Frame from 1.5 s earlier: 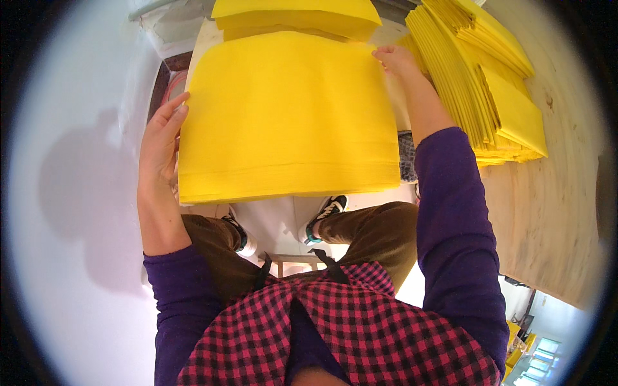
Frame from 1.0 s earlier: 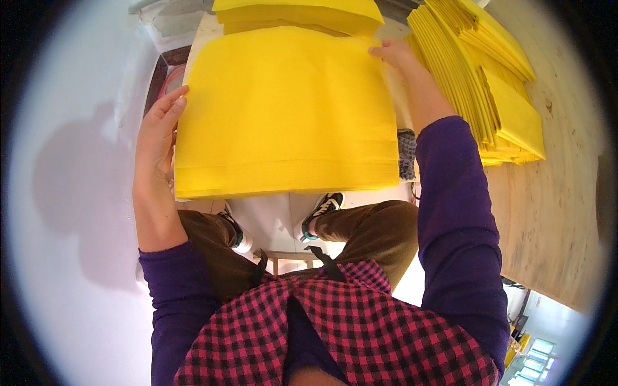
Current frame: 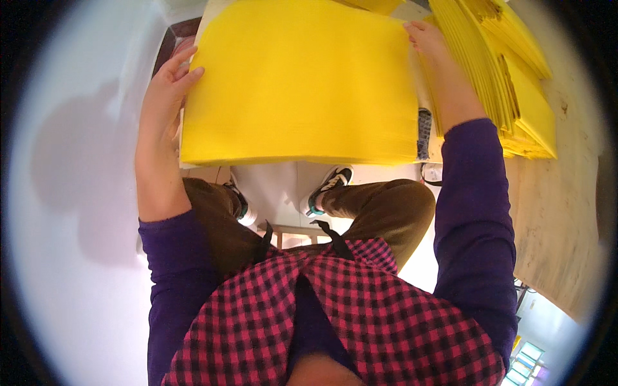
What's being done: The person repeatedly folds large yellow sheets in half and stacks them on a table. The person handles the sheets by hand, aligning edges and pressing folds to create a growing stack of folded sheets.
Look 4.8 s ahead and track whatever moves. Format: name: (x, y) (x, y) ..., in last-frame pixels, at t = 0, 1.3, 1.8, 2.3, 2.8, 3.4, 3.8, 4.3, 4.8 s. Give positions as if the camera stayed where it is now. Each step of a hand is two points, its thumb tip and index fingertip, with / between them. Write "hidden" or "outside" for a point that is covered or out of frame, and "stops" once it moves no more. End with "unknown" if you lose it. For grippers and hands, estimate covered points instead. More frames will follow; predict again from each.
bunch of large yellow sheets: (301, 73) (285, 67) (290, 63) (292, 73) (294, 74) (295, 71) (295, 61) (289, 44) (291, 36)
left hand: (202, 67)/(200, 49) (205, 64)/(211, 51) (209, 57)/(213, 44) (203, 68)/(209, 51) (204, 71)/(207, 53) (202, 67)/(204, 50) (194, 54)/(202, 44) (188, 87)/(199, 61) (195, 75)/(198, 66)
right hand: (402, 25)/(408, 26) (374, 134)/(361, 105) (379, 119)/(365, 94) (383, 129)/(364, 101) (373, 132)/(363, 104) (368, 127)/(364, 101) (369, 106)/(370, 95) (384, 70)/(388, 64) (387, 68)/(393, 58)

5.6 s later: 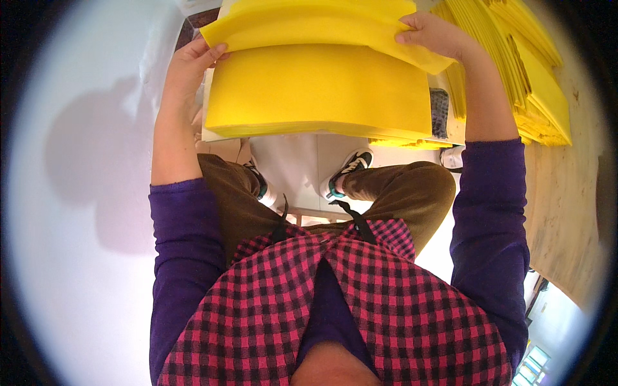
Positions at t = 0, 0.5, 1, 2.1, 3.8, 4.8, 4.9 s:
bunch of large yellow sheets: (315, 17) (319, 29) (328, 33) (337, 37) (332, 39) (330, 25) (330, 25)
left hand: (223, 45)/(227, 41) (207, 76)/(199, 73) (296, 114)/(296, 106) (271, 84)/(275, 70) (245, 75)/(249, 65) (229, 75)/(221, 59) (229, 75)/(222, 58)
right hand: (398, 39)/(399, 35) (396, 58)/(398, 47) (393, 68)/(393, 59) (388, 106)/(390, 93) (398, 95)/(399, 81) (404, 70)/(399, 51) (403, 68)/(397, 50)

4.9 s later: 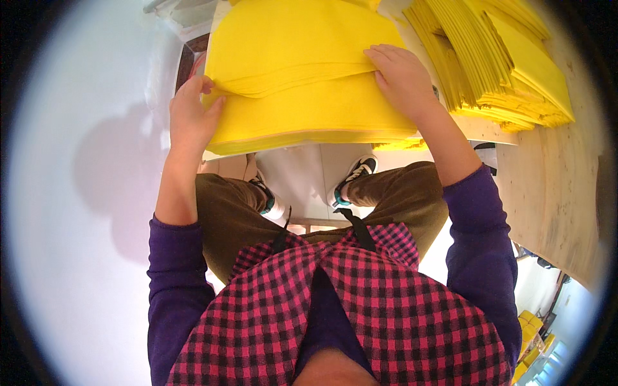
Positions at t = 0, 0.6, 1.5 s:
bunch of large yellow sheets: (301, 41) (301, 37) (303, 59)
left hand: (219, 100)/(210, 85) (226, 97)/(235, 67) (219, 118)/(231, 100)
right hand: (381, 69)/(372, 52) (383, 61)/(372, 51) (381, 99)/(370, 88)

